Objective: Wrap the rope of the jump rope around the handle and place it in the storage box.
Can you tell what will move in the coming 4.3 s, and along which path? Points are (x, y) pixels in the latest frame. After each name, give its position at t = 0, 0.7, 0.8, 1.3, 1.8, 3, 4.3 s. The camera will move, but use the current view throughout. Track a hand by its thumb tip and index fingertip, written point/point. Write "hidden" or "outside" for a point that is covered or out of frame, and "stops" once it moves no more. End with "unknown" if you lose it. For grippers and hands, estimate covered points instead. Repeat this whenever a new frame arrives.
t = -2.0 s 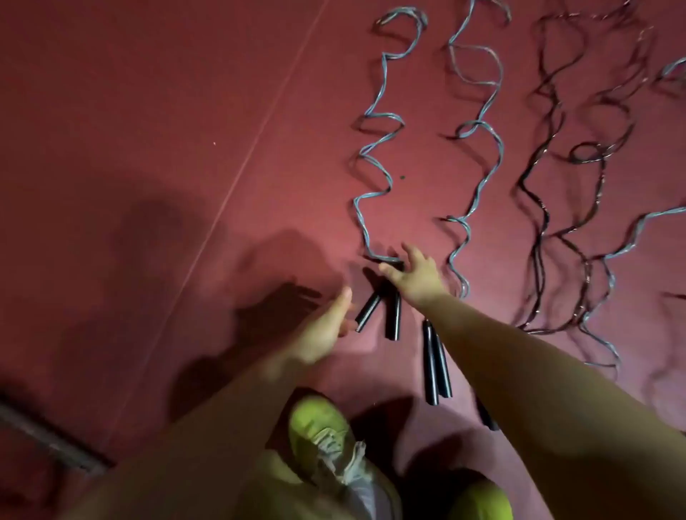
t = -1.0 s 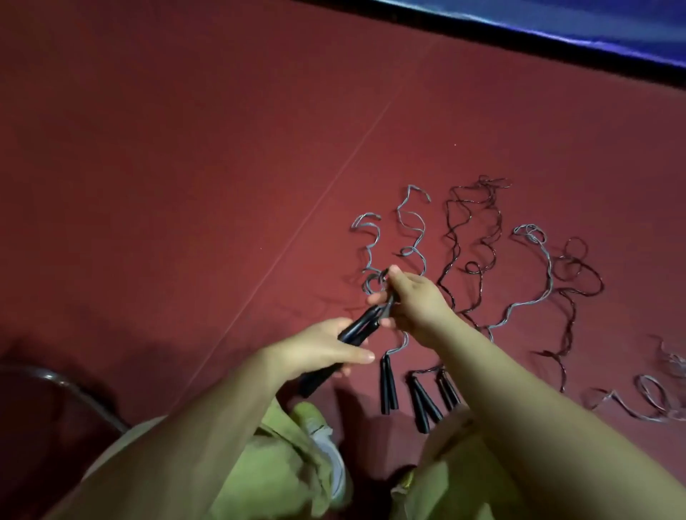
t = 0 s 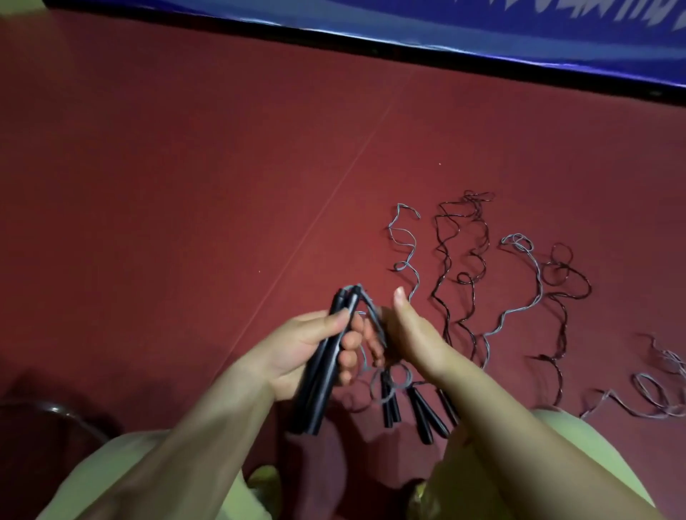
gray jump rope with black handles: (343, 313) (345, 350) (360, 376) (347, 323) (341, 317) (347, 321) (349, 320)
left hand: (354, 316)/(365, 327) (346, 367)/(347, 369) (367, 394)/(382, 394) (353, 335)/(366, 323) (353, 315)/(354, 311) (361, 322)/(364, 322) (353, 350)/(331, 344)
right hand: (390, 282)/(362, 340) (360, 339)/(362, 344) (358, 344)/(356, 345) (359, 311)/(354, 317) (343, 308)/(375, 329) (366, 290)/(358, 321) (358, 302)/(360, 335)

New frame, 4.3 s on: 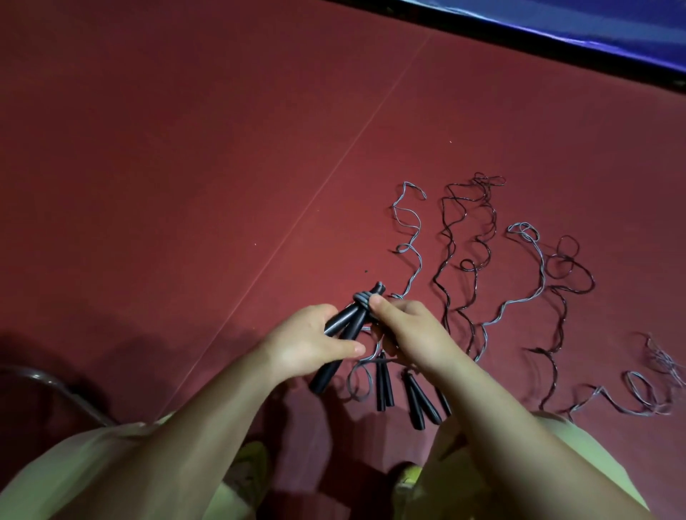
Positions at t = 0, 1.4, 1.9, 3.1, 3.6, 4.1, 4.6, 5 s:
gray jump rope with black handles: (358, 310) (372, 311) (367, 304) (367, 302) (363, 293) (373, 307) (372, 298) (368, 293)
left hand: (362, 345)/(339, 337) (367, 310)/(379, 359) (351, 299)/(358, 347) (353, 297)/(369, 352) (347, 296)/(344, 329) (373, 333)/(348, 347) (347, 293)/(367, 346) (344, 294)/(342, 327)
right hand: (372, 294)/(371, 330) (380, 289)/(384, 317) (375, 293)/(379, 331) (376, 286)/(375, 315) (374, 290)/(367, 330) (370, 297)/(382, 323) (380, 294)/(382, 324) (372, 296)/(375, 327)

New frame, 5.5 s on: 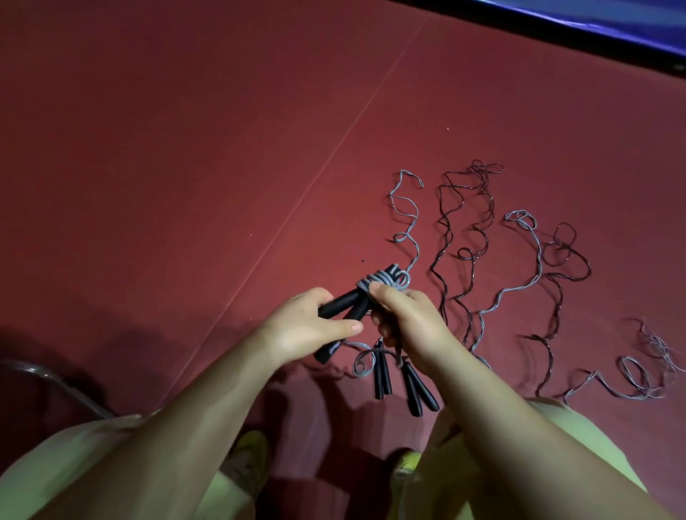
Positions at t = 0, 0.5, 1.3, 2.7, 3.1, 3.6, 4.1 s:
gray jump rope with black handles: (368, 291) (376, 278) (364, 287) (372, 292) (377, 296) (378, 296) (357, 293)
left hand: (363, 324)/(338, 319) (346, 276)/(378, 332) (347, 306)/(332, 307) (351, 296)/(341, 333) (352, 308)/(340, 311) (351, 286)/(390, 355) (339, 283)/(358, 341)
right hand: (369, 284)/(375, 311) (379, 266)/(366, 298) (376, 274)/(359, 317) (376, 280)/(368, 327) (363, 282)/(362, 324) (379, 303)/(381, 327) (365, 287)/(374, 329)

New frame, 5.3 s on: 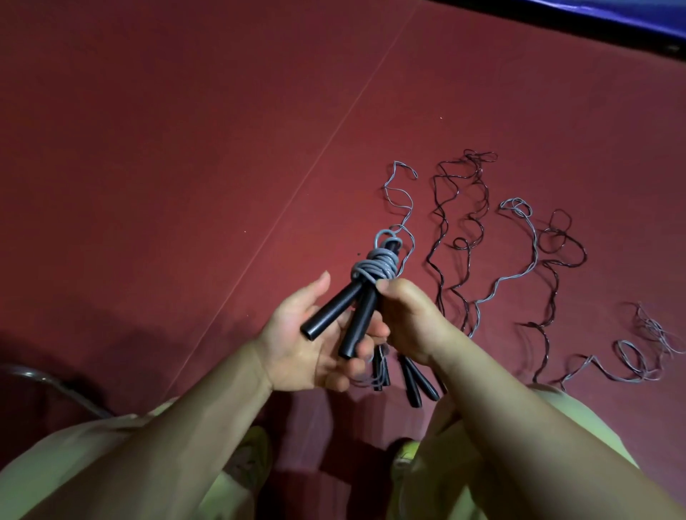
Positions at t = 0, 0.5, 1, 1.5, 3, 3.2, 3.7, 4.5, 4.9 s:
gray jump rope with black handles: (370, 274) (358, 273) (364, 287) (371, 281) (371, 284) (371, 277) (357, 277) (359, 279) (371, 276)
left hand: (337, 274)/(387, 334) (335, 276)/(354, 328) (343, 293)/(332, 322) (368, 301)/(371, 340) (355, 309)/(333, 307) (346, 278)/(363, 318) (332, 270)/(356, 331) (344, 295)/(325, 306) (351, 290)/(345, 311)
right hand: (372, 293)/(374, 318) (374, 262)/(375, 306) (368, 269)/(358, 318) (369, 293)/(369, 314) (355, 281)/(363, 320) (370, 287)/(365, 310) (354, 277)/(358, 323) (359, 272)/(355, 318) (371, 280)/(372, 304)

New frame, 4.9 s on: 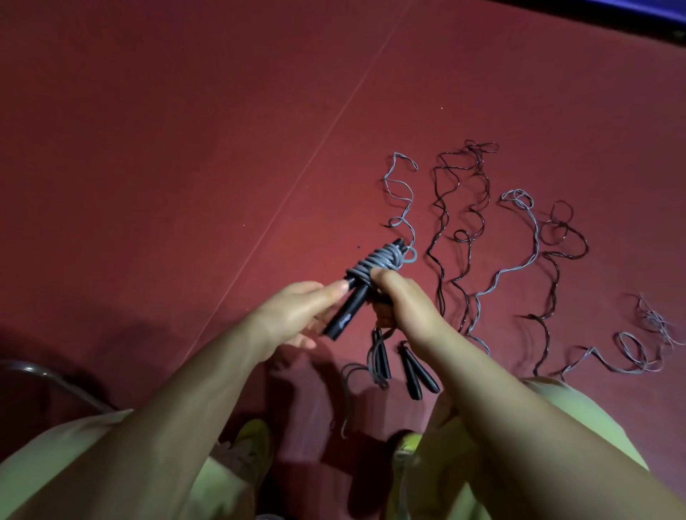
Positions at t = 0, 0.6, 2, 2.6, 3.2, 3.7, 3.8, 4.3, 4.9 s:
gray jump rope with black handles: (370, 268) (357, 268) (372, 269) (353, 270) (368, 274) (372, 268) (363, 265) (355, 264) (354, 264)
left hand: (350, 283)/(344, 304) (328, 267)/(353, 322) (341, 270)/(379, 332) (327, 268)/(346, 320) (349, 291)/(325, 297) (342, 267)/(385, 331) (333, 265)/(365, 319) (328, 261)/(352, 316) (333, 269)/(332, 306)
right hand: (370, 272)/(371, 297) (358, 273)/(360, 307) (375, 268)/(367, 304) (363, 270)/(371, 320) (352, 269)/(358, 311) (367, 280)/(349, 302) (357, 265)/(366, 307) (361, 270)/(359, 311) (359, 274)/(344, 304)

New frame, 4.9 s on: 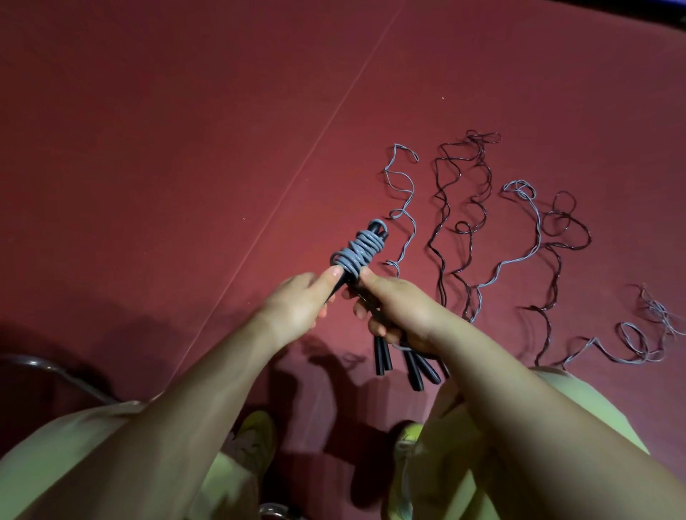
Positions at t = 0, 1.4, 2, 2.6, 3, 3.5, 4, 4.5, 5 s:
gray jump rope with black handles: (355, 255) (361, 263) (347, 265) (361, 270) (354, 271) (349, 270) (357, 280) (361, 282) (355, 277)
left hand: (333, 261)/(333, 298) (328, 251)/(368, 315) (337, 270)/(325, 305) (352, 300)/(321, 290) (333, 255)/(356, 317) (332, 263)/(326, 299) (353, 291)/(324, 289) (343, 262)/(385, 337) (339, 256)/(358, 319)
right hand: (360, 265)/(345, 295) (364, 258)/(369, 295) (349, 277)/(364, 320) (352, 267)/(366, 302) (355, 270)/(379, 295) (354, 273)/(355, 313) (358, 266)/(370, 305) (371, 276)/(382, 297) (365, 259)/(378, 296)

